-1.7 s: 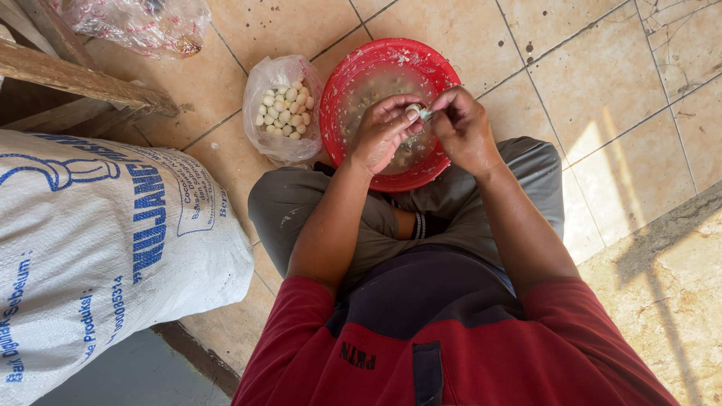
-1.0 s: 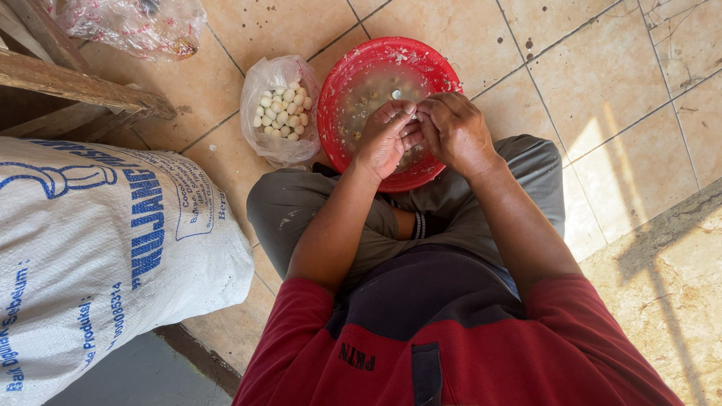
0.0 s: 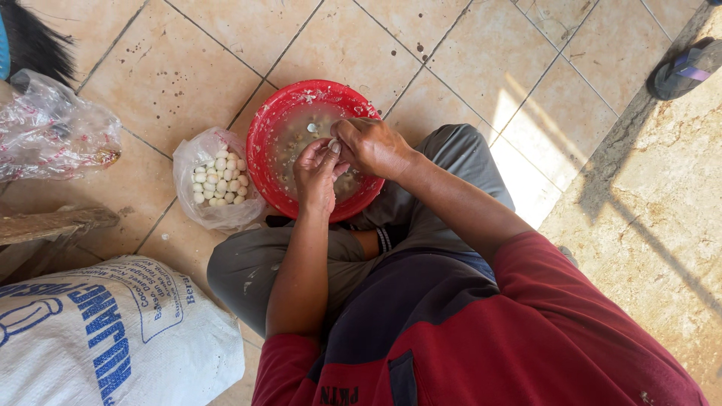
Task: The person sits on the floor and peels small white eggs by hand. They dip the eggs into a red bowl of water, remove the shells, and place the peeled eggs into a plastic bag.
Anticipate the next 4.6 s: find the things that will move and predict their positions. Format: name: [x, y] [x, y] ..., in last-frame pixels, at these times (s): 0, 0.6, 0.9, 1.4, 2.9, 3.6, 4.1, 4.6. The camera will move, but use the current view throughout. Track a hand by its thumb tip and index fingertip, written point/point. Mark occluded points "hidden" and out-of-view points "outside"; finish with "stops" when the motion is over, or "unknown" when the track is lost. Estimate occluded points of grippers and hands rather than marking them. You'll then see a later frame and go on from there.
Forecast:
left hand: [336, 144]/[335, 139] [336, 154]/[340, 137] [332, 151]/[337, 137] [337, 152]/[339, 137] [242, 153]/[232, 144] [307, 182]/[302, 170] [308, 182]/[300, 170] [303, 175]/[304, 160]
right hand: [339, 146]/[339, 132] [352, 130]/[350, 124] [344, 151]/[338, 141] [345, 142]/[343, 139] [329, 178]/[324, 168] [313, 180]/[310, 173] [319, 181]/[314, 173] [321, 163]/[317, 156]

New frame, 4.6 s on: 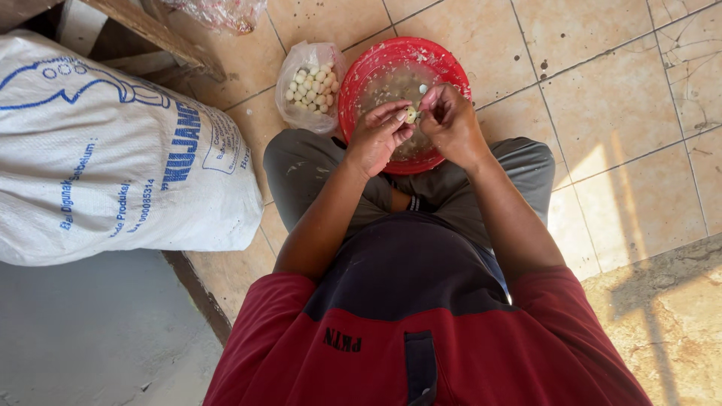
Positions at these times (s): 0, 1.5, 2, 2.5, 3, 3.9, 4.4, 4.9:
small quail egg: [410, 114] [414, 126] [412, 124] [415, 129] [412, 127] [415, 130] [427, 123] hidden
left hand: [403, 115]/[410, 104] [403, 124]/[412, 118] [405, 130]/[404, 121] [403, 128]/[413, 120] [401, 125]/[405, 120] [407, 125]/[417, 122] [413, 120]/[420, 117] [372, 113]/[379, 108]
right hand: [426, 112]/[427, 104] [441, 109]/[437, 106] [419, 125]/[418, 118] [429, 125]/[430, 118] [439, 119]/[433, 113] [428, 125]/[429, 116] [438, 117]/[435, 114] [467, 96]/[464, 99]

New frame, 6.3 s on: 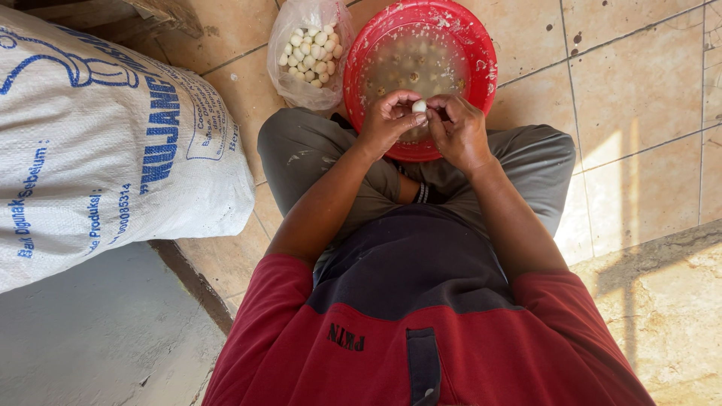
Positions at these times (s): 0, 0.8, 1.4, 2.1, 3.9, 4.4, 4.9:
small quail egg: [419, 107] [425, 111] [410, 116] [320, 73] [287, 24] hidden hidden
left hand: [422, 116]/[422, 98] [421, 123]/[424, 101] [403, 117]/[413, 105] [326, 52]/[325, 52] [298, 26]/[299, 20] [324, 23]/[301, 14] [329, 81]/[324, 66]
right hand: [430, 111]/[433, 103] [434, 112]/[439, 101] [418, 118]/[423, 113] [431, 102]/[436, 79] outside [601, 119]/[614, 115] [413, 73]/[414, 55]

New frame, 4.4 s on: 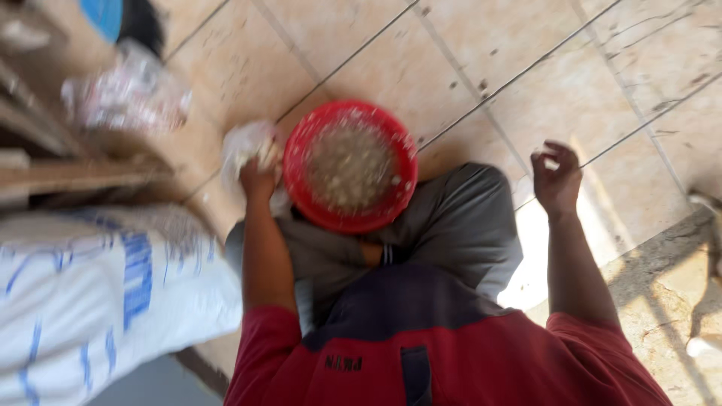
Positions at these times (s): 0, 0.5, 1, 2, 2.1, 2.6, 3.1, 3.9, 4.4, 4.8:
left hand: [278, 154]/[258, 154] [291, 203]/[283, 193] [346, 178]/[340, 166] [356, 184]/[358, 175] [365, 188]/[364, 175] [364, 185]/[360, 168] [362, 188]/[365, 171] [364, 190]/[368, 179] stops
right hand: [536, 154]/[546, 146] [364, 165]/[359, 151] [359, 204]/[356, 188] [368, 182]/[364, 178] [371, 176]/[367, 175] [369, 181]/[365, 177] [375, 181]/[373, 175] [371, 188]/[365, 184] [378, 179]/[377, 175] [392, 175]/[386, 175]

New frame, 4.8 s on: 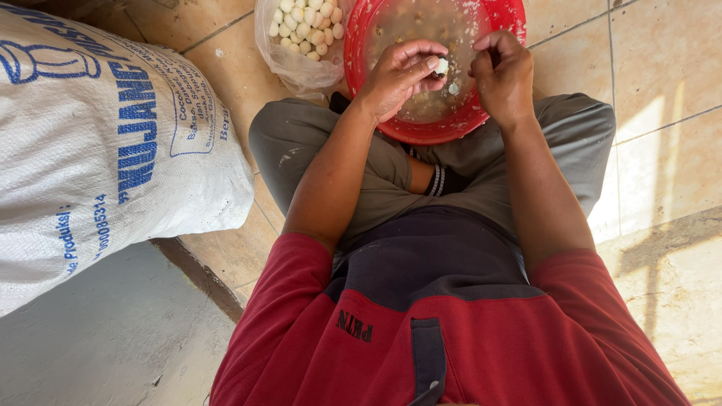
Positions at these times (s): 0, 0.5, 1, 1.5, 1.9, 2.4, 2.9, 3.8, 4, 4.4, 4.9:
small quail egg: [440, 67] [451, 63] [447, 53] [452, 62] [450, 56] [451, 58] [453, 63] [450, 63] [448, 61] [439, 61] [445, 69]
left hand: [435, 61]/[446, 54] [443, 67]/[446, 50] [437, 56]/[444, 39] [448, 75]/[454, 60] [442, 61]/[448, 42] [444, 71]/[441, 56] [446, 68]/[443, 58] [447, 73]/[451, 54] [439, 62]/[452, 43] [446, 73]/[451, 45] [451, 81]/[445, 63]
right hand: [479, 55]/[473, 52] [463, 58]/[462, 52] [480, 54]/[477, 48] [464, 60]/[463, 56] [468, 58]/[469, 56] [458, 57]/[455, 51] [466, 49]/[468, 41] [460, 57]/[464, 54] [464, 57]/[467, 50] [474, 62]/[468, 58] [458, 64]/[459, 58]

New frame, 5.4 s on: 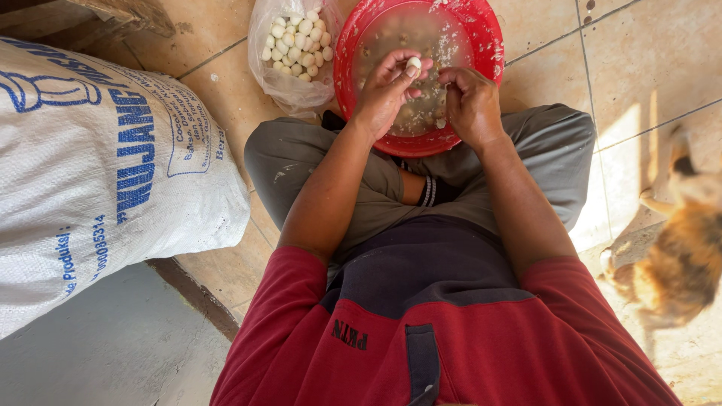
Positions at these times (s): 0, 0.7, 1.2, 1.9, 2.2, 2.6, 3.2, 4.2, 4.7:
small quail egg: [413, 65] [419, 95] [418, 116] [429, 110] [429, 95] [429, 83] [428, 88] [437, 90] [423, 87]
left hand: [414, 69]/[419, 59] [415, 90]/[417, 84] [418, 119]/[414, 108] [429, 112]/[427, 103] [422, 95]/[425, 87] [420, 90]/[418, 75] [416, 85]/[426, 74] [425, 90]/[434, 77] [420, 86]/[426, 72]
right hand: [452, 83]/[445, 79] [430, 100]/[430, 93] [428, 115]/[428, 112] [439, 109]/[440, 105] [445, 92]/[445, 88] [439, 88]/[441, 78] [446, 89]/[446, 84] [453, 87]/[454, 78] [465, 80]/[458, 77]

